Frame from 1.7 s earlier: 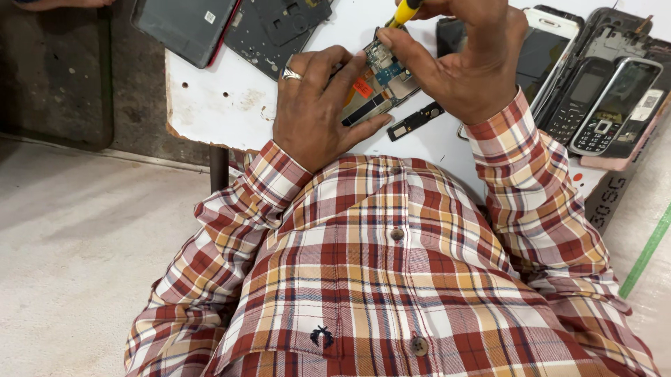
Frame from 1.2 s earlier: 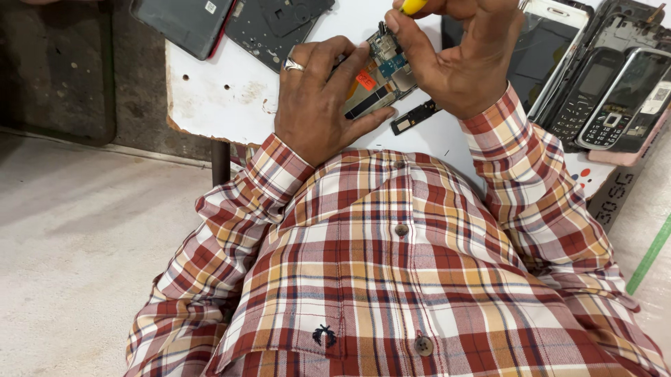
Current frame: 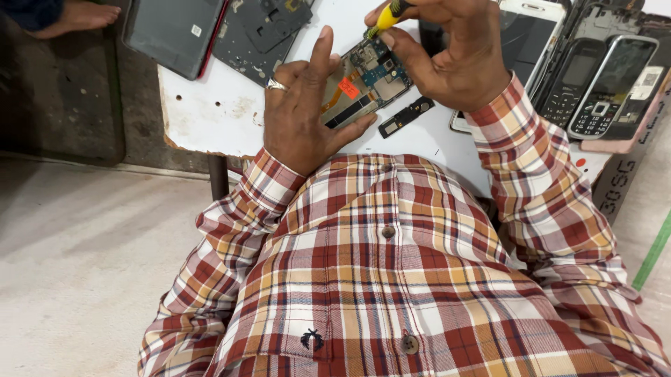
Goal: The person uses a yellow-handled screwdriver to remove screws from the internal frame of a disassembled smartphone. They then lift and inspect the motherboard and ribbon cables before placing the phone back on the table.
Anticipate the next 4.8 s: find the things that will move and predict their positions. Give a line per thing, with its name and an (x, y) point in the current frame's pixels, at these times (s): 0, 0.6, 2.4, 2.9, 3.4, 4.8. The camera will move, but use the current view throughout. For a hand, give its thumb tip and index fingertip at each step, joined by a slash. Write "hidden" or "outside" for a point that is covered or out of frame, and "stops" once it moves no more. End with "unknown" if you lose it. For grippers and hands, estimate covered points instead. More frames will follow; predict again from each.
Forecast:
yellow-handled screwdriver: (389, 15) (403, 3) (385, 15) (381, 17) (390, 14) (375, 18)
right hand: (391, 30)/outside (382, 21)/outside (362, 43)/(390, 4) (370, 34)/(407, 0) (366, 39)/outside (363, 34)/outside

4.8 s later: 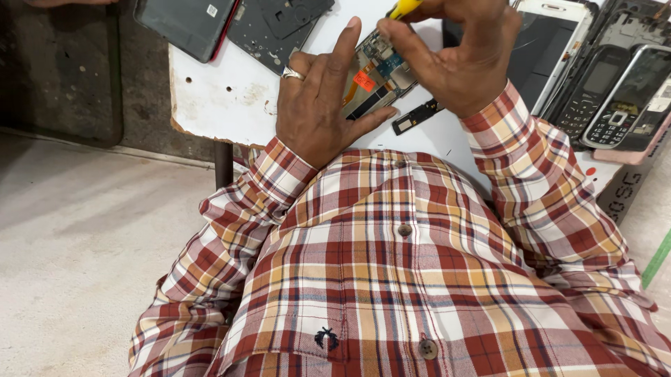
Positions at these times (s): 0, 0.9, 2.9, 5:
left hand: (395, 116)/(350, 23) (394, 116)/(352, 24) (393, 116)/(351, 25) (388, 27)/outside

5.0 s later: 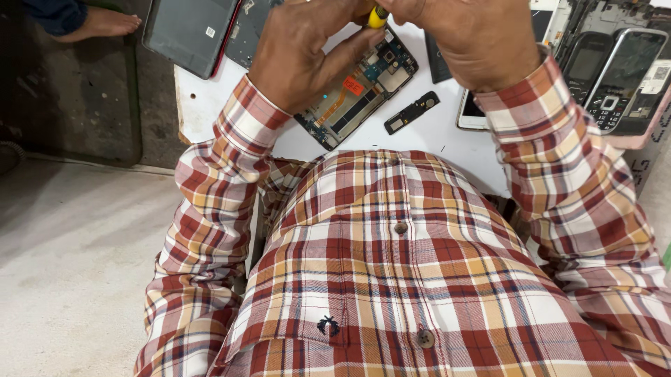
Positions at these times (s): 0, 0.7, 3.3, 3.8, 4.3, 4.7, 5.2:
yellow-handled screwdriver: (379, 16) (372, 29) (364, 18) (365, 19) (366, 20) (361, 21) (357, 24)
left hand: (374, 39)/(373, 12) (375, 47)/(370, 17) (369, 43)/(372, 16) (361, 37)/(363, 12) (368, 43)/outside (380, 40)/(361, 10) (378, 42)/(360, 6)
right hand: (390, 12)/(394, 9) (386, 10)/(376, 19) (368, 4)/(364, 16) unknown

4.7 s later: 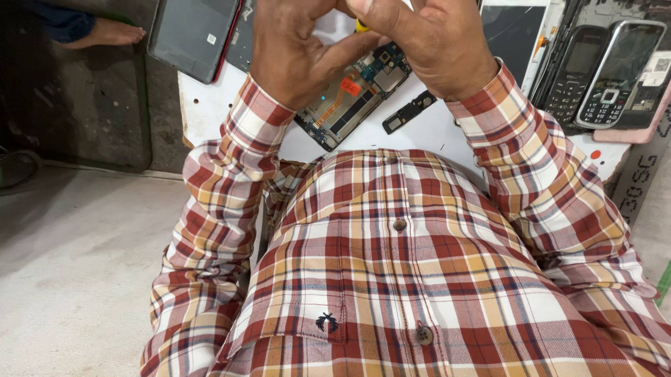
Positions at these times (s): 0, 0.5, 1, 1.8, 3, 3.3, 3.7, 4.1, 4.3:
yellow-handled screwdriver: (362, 24) (358, 28) (360, 30) (364, 27) (369, 22) (370, 21) (383, 17) hidden hidden
left hand: (381, 43)/(362, 13) (379, 44)/(360, 9) (377, 48)/(364, 16) (370, 49)/(363, 9) (379, 45)/(354, 21) (390, 39)/(346, 31) (359, 107)/(338, 73) (365, 135)/(342, 97) (367, 143)/(343, 99)

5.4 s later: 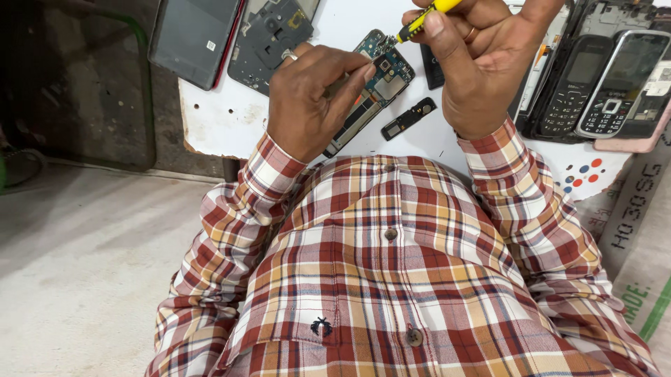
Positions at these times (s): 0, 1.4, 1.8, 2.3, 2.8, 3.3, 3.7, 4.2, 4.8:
yellow-handled screwdriver: (432, 13) (471, 75) (446, 81) (454, 51) stops
disassembled smartphone with exposed motherboard: (353, 93) (348, 97) (343, 96) (353, 92) (368, 105) (379, 113) (392, 124) (381, 124) (362, 110)
left hand: (369, 70)/(363, 66) (367, 122)/(342, 31) (360, 107)/(341, 36) (355, 84)/(360, 54) (374, 119)/(370, 58) (380, 135)/(378, 87) (375, 139)/(392, 106) (373, 138)/(384, 99) (344, 100)/(355, 59)
right hand: (441, 19)/outside (443, 92)/(471, 32) (433, 91)/(431, 54) (419, 86)/(437, 38) (392, 99)/(416, 32) (402, 116)/(421, 73) (391, 118)/(422, 111) (386, 124)/(413, 100) (380, 100)/(392, 23)

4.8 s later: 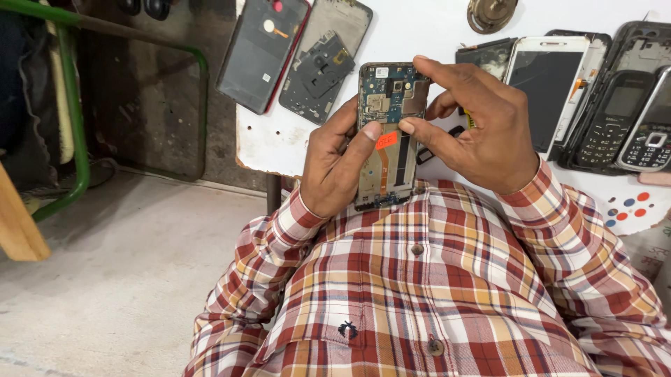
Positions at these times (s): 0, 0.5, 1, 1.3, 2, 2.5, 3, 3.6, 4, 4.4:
disassembled smartphone with exposed motherboard: (389, 136) (400, 130) (400, 128) (402, 128) (395, 128) (370, 136) (399, 138) (397, 131) stops
left hand: (372, 128)/(385, 93) (393, 145)/(389, 89) (409, 156)/(394, 93) (413, 156)/(398, 93) (419, 156)/(416, 101) (351, 118)/(365, 63) (362, 102)/(402, 80) (361, 112)/(396, 85) stops
right hand: (406, 129)/(418, 64) (406, 128)/(422, 56) (412, 124)/(409, 70) (420, 124)/(412, 72) (439, 130)/(404, 85) (410, 100)/(409, 66) (428, 101)/(432, 79) (429, 84)/(429, 58) (439, 74)/(428, 63) (444, 72)/(431, 56)

